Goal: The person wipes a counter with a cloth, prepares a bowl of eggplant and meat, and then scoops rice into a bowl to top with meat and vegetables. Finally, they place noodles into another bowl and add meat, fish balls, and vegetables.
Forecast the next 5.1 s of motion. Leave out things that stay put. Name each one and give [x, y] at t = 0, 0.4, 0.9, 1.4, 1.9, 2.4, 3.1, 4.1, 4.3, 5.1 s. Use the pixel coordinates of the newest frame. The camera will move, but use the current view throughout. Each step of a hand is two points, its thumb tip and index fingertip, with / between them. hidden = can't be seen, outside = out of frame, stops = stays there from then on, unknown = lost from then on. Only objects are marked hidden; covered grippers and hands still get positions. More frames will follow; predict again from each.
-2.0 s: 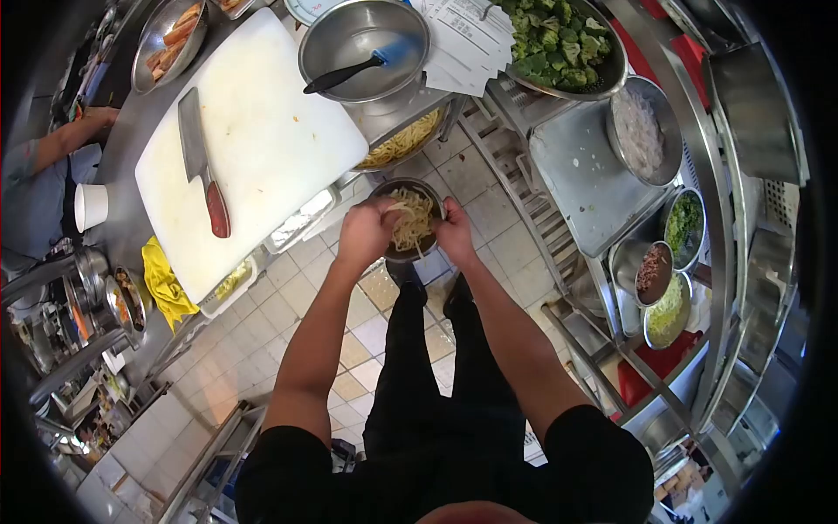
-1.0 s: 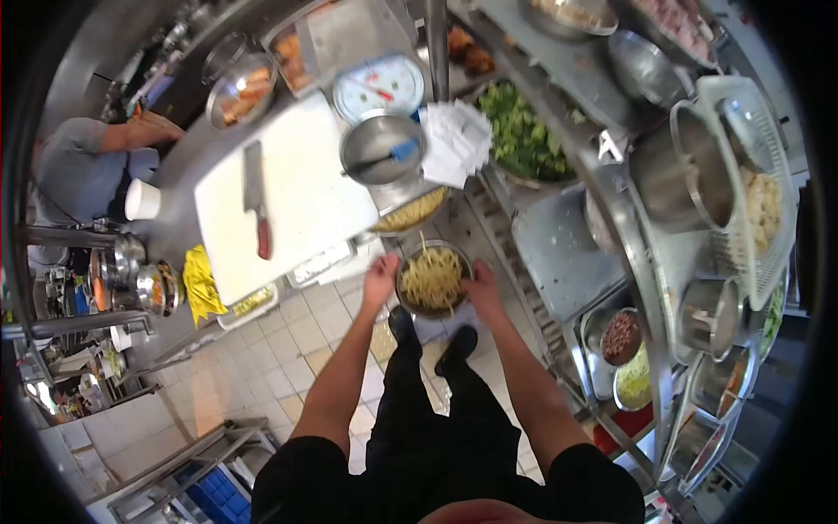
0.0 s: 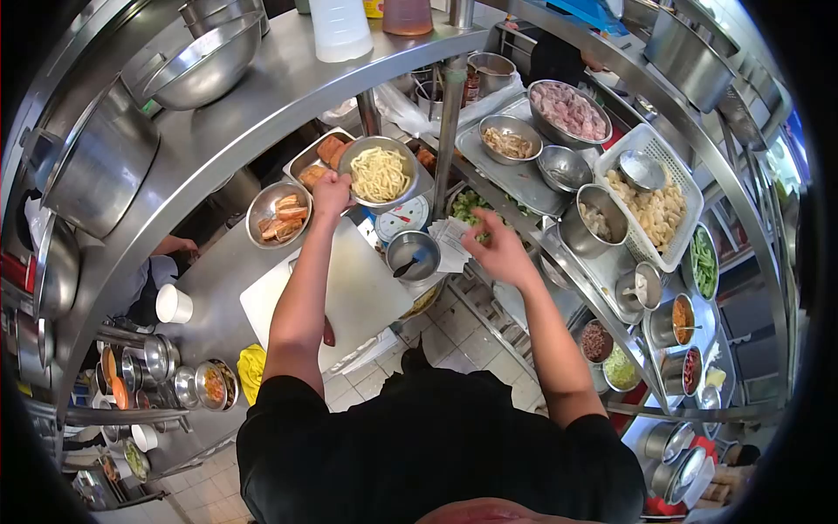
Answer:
steel bowl of noodles: [378, 173] [379, 175] [378, 175] [380, 174] [386, 176] [480, 257] [489, 269] [497, 237] [488, 242] [473, 230]
left hand: [348, 176]/[345, 183] [350, 179]/[345, 187] [347, 179]/[344, 188] [335, 173]/[333, 184] [359, 191]/[356, 189] [455, 281]/[452, 277] [456, 289]/[451, 287] [473, 255]/[469, 253] [465, 261]/[462, 258] [453, 249]/[449, 246]
right hand: [468, 240]/[479, 210] [533, 281]/[539, 261] [556, 306]/[565, 282] [657, 283]/[665, 264] [599, 226]/[600, 222] [603, 221]/[601, 218] [599, 219]/[602, 213] [504, 154]/[497, 125] [500, 151]/[492, 133] [508, 133]/[501, 124]

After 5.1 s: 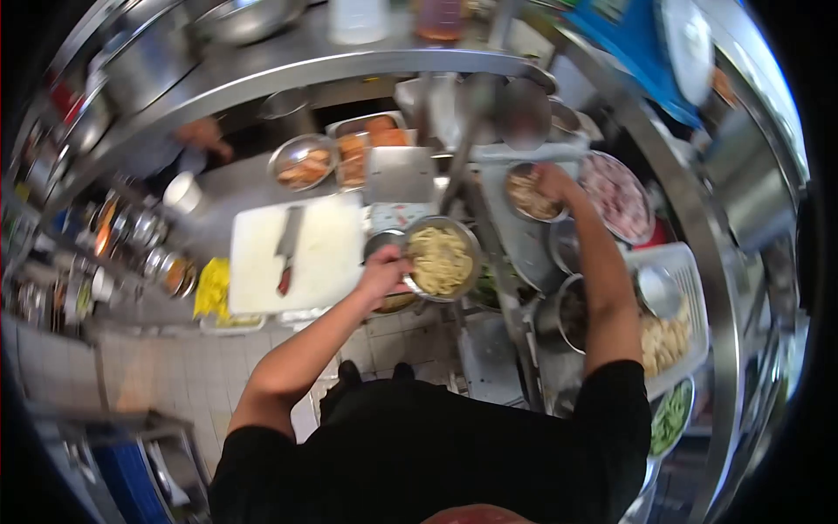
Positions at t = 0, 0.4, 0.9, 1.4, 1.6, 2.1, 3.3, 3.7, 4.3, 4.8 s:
steel bowl of noodles: [440, 258] [467, 240] [467, 230] [440, 238] [413, 248] [240, 320] [122, 297] [101, 306] [105, 318] [100, 301]
handful of sliced meat: [534, 187] [519, 182] [478, 218] [442, 234] [412, 244] [243, 321] [124, 297] [102, 305] [106, 317] [101, 300]
handful of white fish balls: hidden hidden hidden hidden hidden hidden [62, 161] [62, 161] [48, 165] [35, 170]
left hand: [412, 265]/[409, 261] [435, 247]/[431, 242] [434, 241]/[430, 235] [405, 252]/[401, 246] [380, 262]/[373, 258] [221, 337]/[215, 333] [116, 314]/[111, 312] [96, 318]/[93, 317] [100, 330]/[98, 326] [95, 315]/[92, 313]
right hand: [539, 187]/[537, 175] [514, 185]/[510, 167] [479, 208]/[470, 193] [528, 182]/[530, 176] [443, 217]/[438, 208] [79, 249]/[76, 227] [31, 235]/[40, 229] [20, 233]/[25, 212] [41, 174]/[55, 170] [21, 162]/[26, 182]

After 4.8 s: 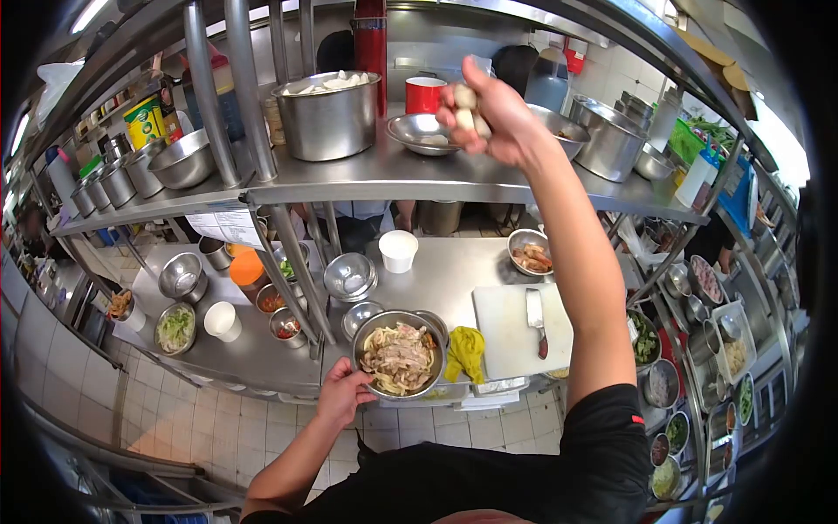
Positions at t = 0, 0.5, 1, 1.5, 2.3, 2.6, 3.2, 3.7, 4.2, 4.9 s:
steel bowl of noodles: [398, 355] [416, 342] [396, 336] [388, 342] [370, 347] [352, 359] [326, 344] [346, 339] [367, 333] [383, 357]
handful of sliced meat: [402, 354] [402, 344] [402, 335] [394, 342] [376, 346] [358, 358] [332, 343] [354, 351] [376, 334] [391, 358]
handful of white fish balls: [469, 113] [400, 338] [373, 336] [364, 343] [345, 351] [330, 363] [307, 348] [332, 341] [348, 334] [357, 358]
white fish ball: hidden hidden hidden [423, 130] [358, 318] [338, 332] [313, 317] [339, 311] [362, 306] [375, 331]
handful of white fish cake slices: hidden hidden hidden hidden hidden [314, 88] [346, 26] [342, 322] [380, 276] [383, 376]
left hand: [369, 375]/[361, 371] [390, 362]/[385, 355] [368, 355]/[362, 351] [359, 362]/[353, 356] [341, 371]/[333, 365] [324, 382]/[319, 373] [300, 367]/[296, 357] [323, 354]/[321, 347] [338, 348]/[335, 342] [351, 375]/[346, 367]
right hand: [464, 71]/[451, 108] [401, 338]/[401, 320] [451, 115]/[444, 101] [434, 131]/[422, 120] [322, 88]/[329, 78] [320, 104]/[322, 97] [331, 8]/[346, 19] [340, 305]/[340, 307] [370, 291]/[373, 275] [300, 41]/[332, 49]

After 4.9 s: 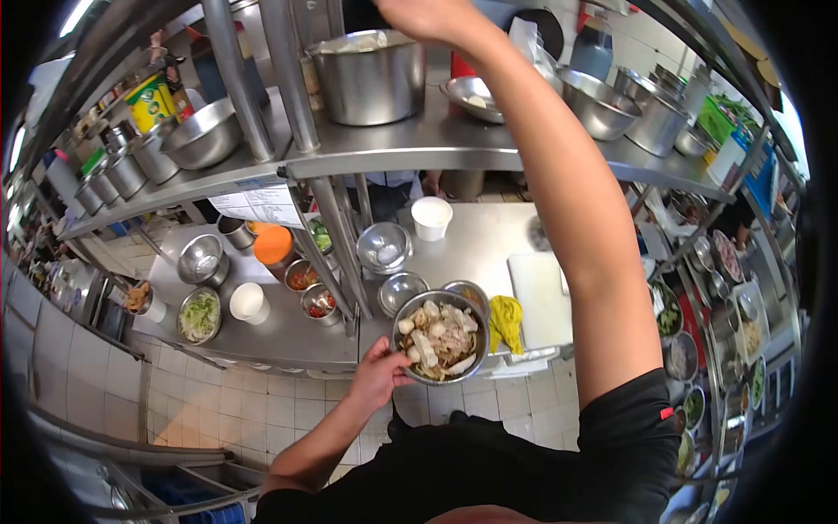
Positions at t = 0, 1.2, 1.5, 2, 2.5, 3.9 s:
steel bowl of noodles: [440, 337] [448, 438] [448, 486] [466, 486] [447, 386] [437, 417]
handful of white fish balls: [410, 338] [425, 453] [423, 499] [444, 499] hidden hidden
handful of white fish cake slices: [441, 356] [461, 448] [461, 492] hidden hidden [440, 424]
handful of white fish cake slices: hidden [453, 439] [452, 485] [451, 480] hidden [429, 412]
left hand: [407, 358]/[401, 350] [445, 466]/[438, 466] [445, 507]/[437, 509] [461, 507]/[458, 508] [444, 410]/[439, 409] [437, 435]/[432, 433]
right hand: outside [463, 427]/[456, 423] [453, 480]/[442, 475] [474, 520]/[448, 504] [453, 412]/[442, 385] [452, 350]/[457, 333]

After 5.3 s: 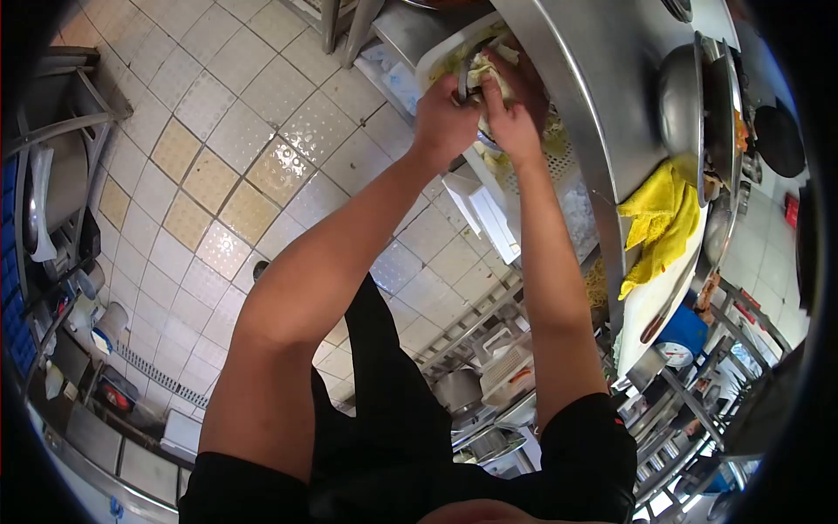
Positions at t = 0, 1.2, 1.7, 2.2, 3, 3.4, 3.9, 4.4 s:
steel bowl of noodles: [501, 89] [492, 97] [478, 90] [385, 83] [279, 141] [277, 146] [280, 132] [339, 100]
handful of chopped cabbage: [495, 72] [490, 95] [461, 72] [373, 79] [265, 139] [265, 142] [267, 129] [316, 89]
handful of carrot strips: hidden hidden hidden hidden hidden hidden outside [326, 97]
left hand: [473, 104]/[467, 98] [464, 109]/[449, 106] [440, 110]/[426, 104] [342, 123]/[333, 112] [251, 186]/[242, 178] [250, 188]/[241, 181] [253, 178]/[243, 171] [306, 147]/[293, 144]
right hand: [491, 76]/[498, 63] [520, 94]/[541, 78] [450, 94]/[463, 56] [400, 69]/outside outside outside outside [357, 128]/[354, 88]

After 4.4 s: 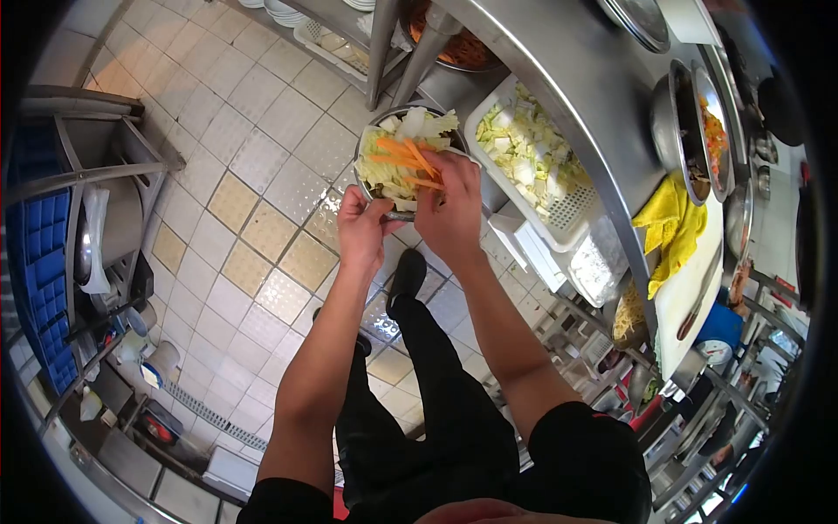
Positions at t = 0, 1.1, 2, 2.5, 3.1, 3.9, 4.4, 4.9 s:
steel bowl of noodles: [411, 161] [367, 212] [365, 194] [367, 214] outside outside outside outside
handful of chopped cabbage: [399, 155] [347, 208] [345, 192] [341, 231] hidden hidden hidden hidden
handful of carrot strips: [407, 161] [364, 207] [365, 186] [392, 202] hidden outside outside outside
left hand: [387, 200]/[377, 198] [339, 246]/[331, 240] [344, 233]/[335, 227] [337, 303]/[316, 286] unknown
right hand: [432, 184]/[429, 154] [461, 33]/[465, 22] [496, 47]/[496, 42] [517, 197]/[513, 138] unknown

